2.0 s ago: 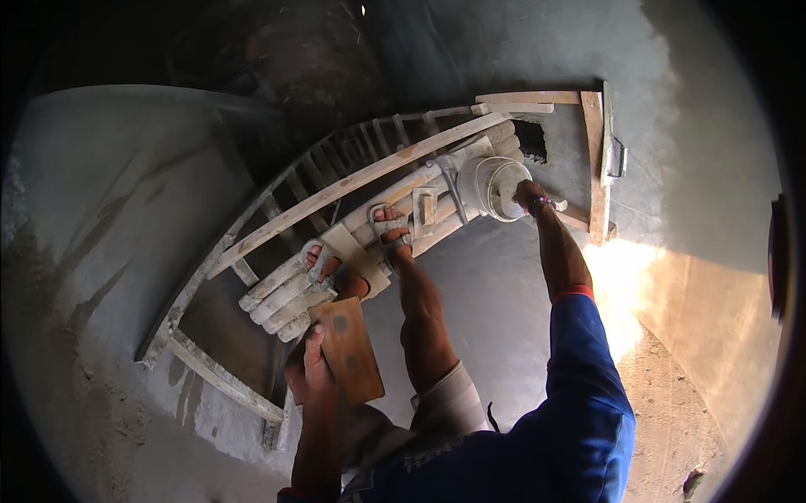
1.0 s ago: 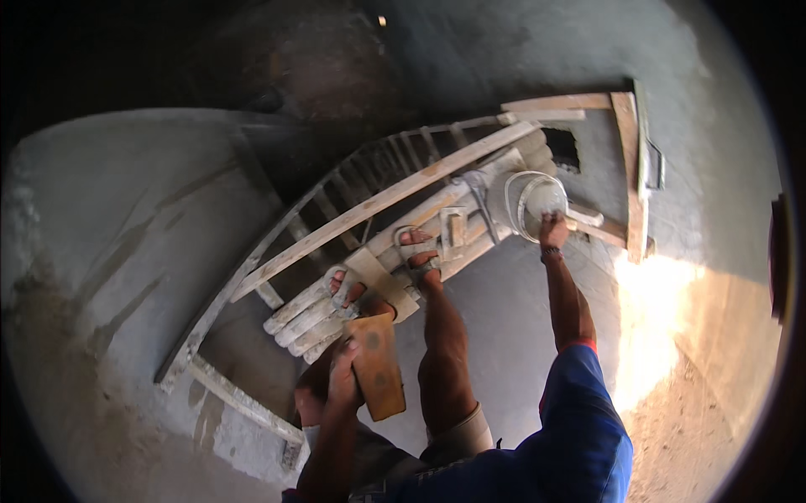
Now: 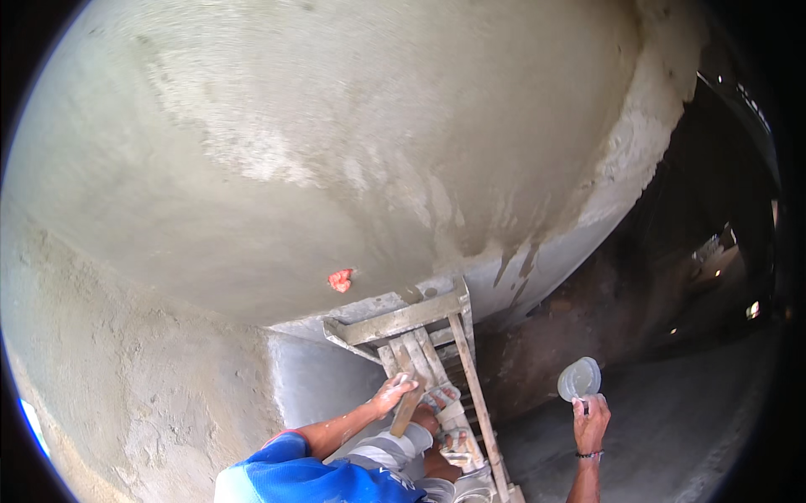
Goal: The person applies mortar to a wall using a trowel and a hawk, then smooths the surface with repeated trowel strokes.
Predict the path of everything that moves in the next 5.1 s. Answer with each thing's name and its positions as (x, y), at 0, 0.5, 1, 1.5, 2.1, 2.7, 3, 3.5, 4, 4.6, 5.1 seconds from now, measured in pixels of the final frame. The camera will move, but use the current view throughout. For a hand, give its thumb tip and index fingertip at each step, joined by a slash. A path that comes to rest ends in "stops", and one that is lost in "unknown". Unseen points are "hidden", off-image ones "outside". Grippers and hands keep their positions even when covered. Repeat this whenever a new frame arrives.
wooden plastering float: (407, 407) (363, 410) (358, 414) (348, 413) (338, 422) (336, 417) (336, 417) (331, 416) stops
translucent plastic water dipper: (579, 380) (407, 276) outside (565, 299) (475, 218) (567, 290) (540, 233) (590, 283) (587, 234) (568, 299) (582, 258)
left hand: (414, 383)/(414, 378) (353, 388)/(358, 383) (346, 393)/(353, 392) (337, 391)/(345, 390) (326, 399)/(335, 398) (324, 394)/(333, 394) (324, 394)/(332, 394) (321, 393)/(330, 394) (313, 393)/(322, 393) stops
right hand: (578, 402)/(584, 403) (457, 292)/(468, 266) outside (582, 320)/(590, 312) (491, 232)/(503, 222) (577, 297)/(585, 290) (548, 235)/(559, 230) (595, 285)/(603, 281) (584, 231)/(592, 226) (572, 294)/(579, 290) (582, 260)/(591, 259)

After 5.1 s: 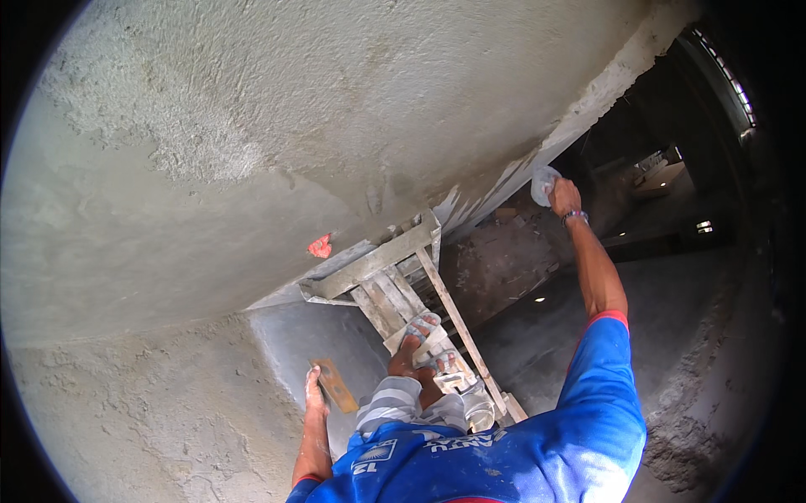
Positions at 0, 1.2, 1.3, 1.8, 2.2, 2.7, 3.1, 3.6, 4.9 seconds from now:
wooden plastering float: (335, 385) (337, 389) (337, 387) (336, 392) (341, 395) (344, 395) (344, 399) (348, 410) (380, 366)
translucent plastic water dipper: (544, 186) (504, 230) (493, 248) (423, 247) (404, 275) (461, 241) (407, 280) (442, 237) (508, 386)
left hand: (314, 369)/(321, 365) (317, 373)/(322, 371) (318, 371)/(324, 369) (316, 377)/(320, 372) (320, 380)/(324, 374) (325, 382)/(327, 378) (323, 389)/(324, 383) (324, 400)/(329, 395) (367, 348)/(373, 346)
right hand: (545, 189)/(552, 187) (507, 233)/(512, 226) (497, 247)/(501, 237) (442, 255)/(443, 246) (415, 273)/(420, 263) (469, 249)/(472, 239) (404, 274)/(407, 271) (439, 241)/(442, 235) (509, 384)/(516, 384)

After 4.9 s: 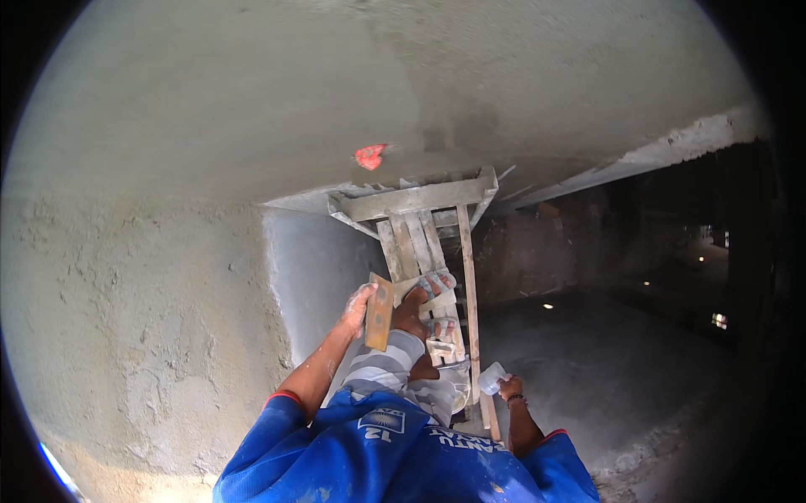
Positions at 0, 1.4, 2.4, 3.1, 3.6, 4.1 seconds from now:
wooden plastering float: (379, 312) (440, 340) (450, 353) (421, 333) (391, 326) (394, 327)
translucent plastic water dipper: (491, 379) (432, 399) (479, 399) (428, 246) (272, 205) (414, 215)
left hand: (373, 288)/(378, 288) (454, 332)/(447, 330) (461, 345)/(456, 340) (430, 311)/(433, 304) (387, 304)/(393, 299) (393, 304)/(399, 299)
right hand: (493, 377)/(500, 380) (429, 397)/(436, 396) (469, 403)/(468, 405) (445, 260)/(447, 258) (288, 213)/(290, 211) (425, 226)/(427, 220)

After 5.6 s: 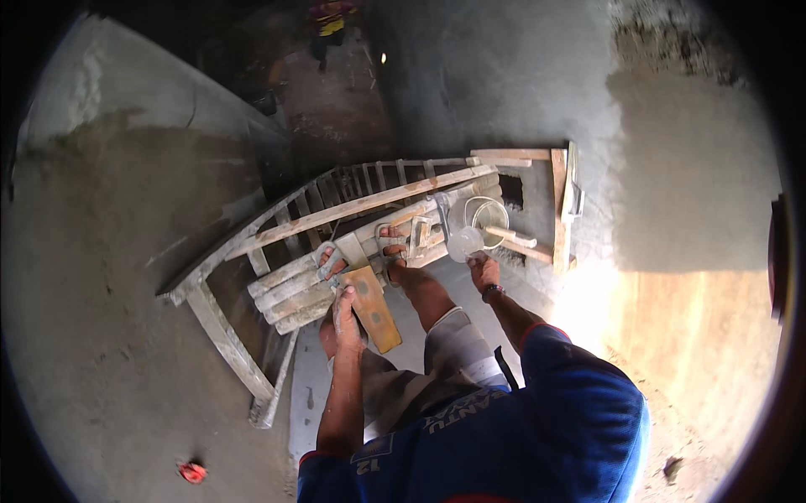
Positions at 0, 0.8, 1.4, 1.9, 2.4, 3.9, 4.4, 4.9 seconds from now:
wooden plastering float: (370, 309) (344, 211) (440, 236) (439, 247) (441, 236) hidden hidden hidden
translucent plastic water dipper: (465, 244) (485, 235) hidden hidden hidden hidden hidden hidden
long wooden pole: (359, 205) (359, 205) (359, 205) (385, 198) (408, 189) (424, 192) (410, 193) (426, 148)
left hand: (349, 291)/(354, 282) (359, 206)/(347, 185) (431, 238)/(441, 208) (361, 215)/(356, 201) (369, 214)/(364, 200) (364, 229)/(359, 209) (452, 186)/(441, 165) (457, 173)/(443, 121)
right hand: (470, 258)/(472, 257) (489, 228)/(489, 226) (440, 239)/(442, 228) (438, 257)/(446, 251) (454, 213)/(460, 207) (448, 172)/(445, 174) unknown

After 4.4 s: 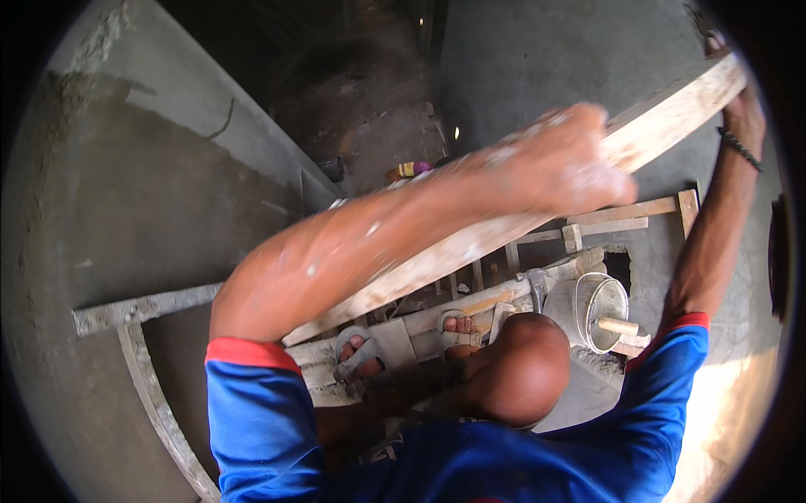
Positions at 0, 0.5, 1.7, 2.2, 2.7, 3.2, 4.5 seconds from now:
long wooden pole: (516, 224) (550, 114) (443, 225) (436, 227) (498, 160) (499, 177) (541, 196)
small bucket of mortar: (460, 163) (460, 163) (460, 163) (460, 163) (399, 249) (385, 263) (402, 254)
left hand: (615, 192)/(576, 158) (675, 74)/outside (504, 247)/(502, 227) (502, 241)/(496, 219) (455, 168)/(416, 84) (490, 205)/(473, 180) (413, 212)/(407, 244)

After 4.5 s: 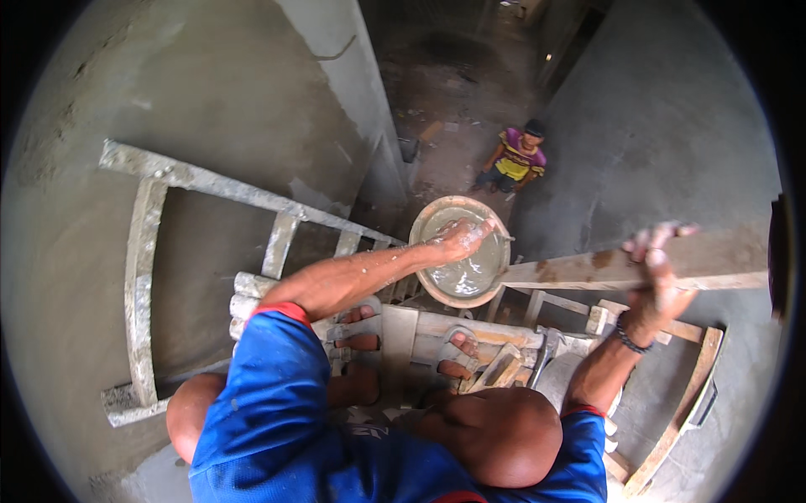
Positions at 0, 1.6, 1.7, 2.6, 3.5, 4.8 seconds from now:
long wooden pole: (630, 267) (461, 258) (419, 283) (587, 363) (594, 301) (555, 301)
large flat trowel with black handle: (701, 400) (701, 400) (701, 400) (701, 400) (701, 400) (725, 399)
small bucket of mortar: (460, 254) (252, 351) stops
left hand: (492, 222)/(469, 247) (208, 325)/(186, 301) (374, 302)/(356, 199) (438, 313)/(456, 292) (450, 280)/(455, 262) (455, 287)/(469, 258)
right hand: (653, 253)/(682, 225) (480, 239)/(505, 210) (416, 252)/(441, 225) (490, 321)/(504, 288) (583, 308)/(571, 283) (711, 420)/(713, 420)

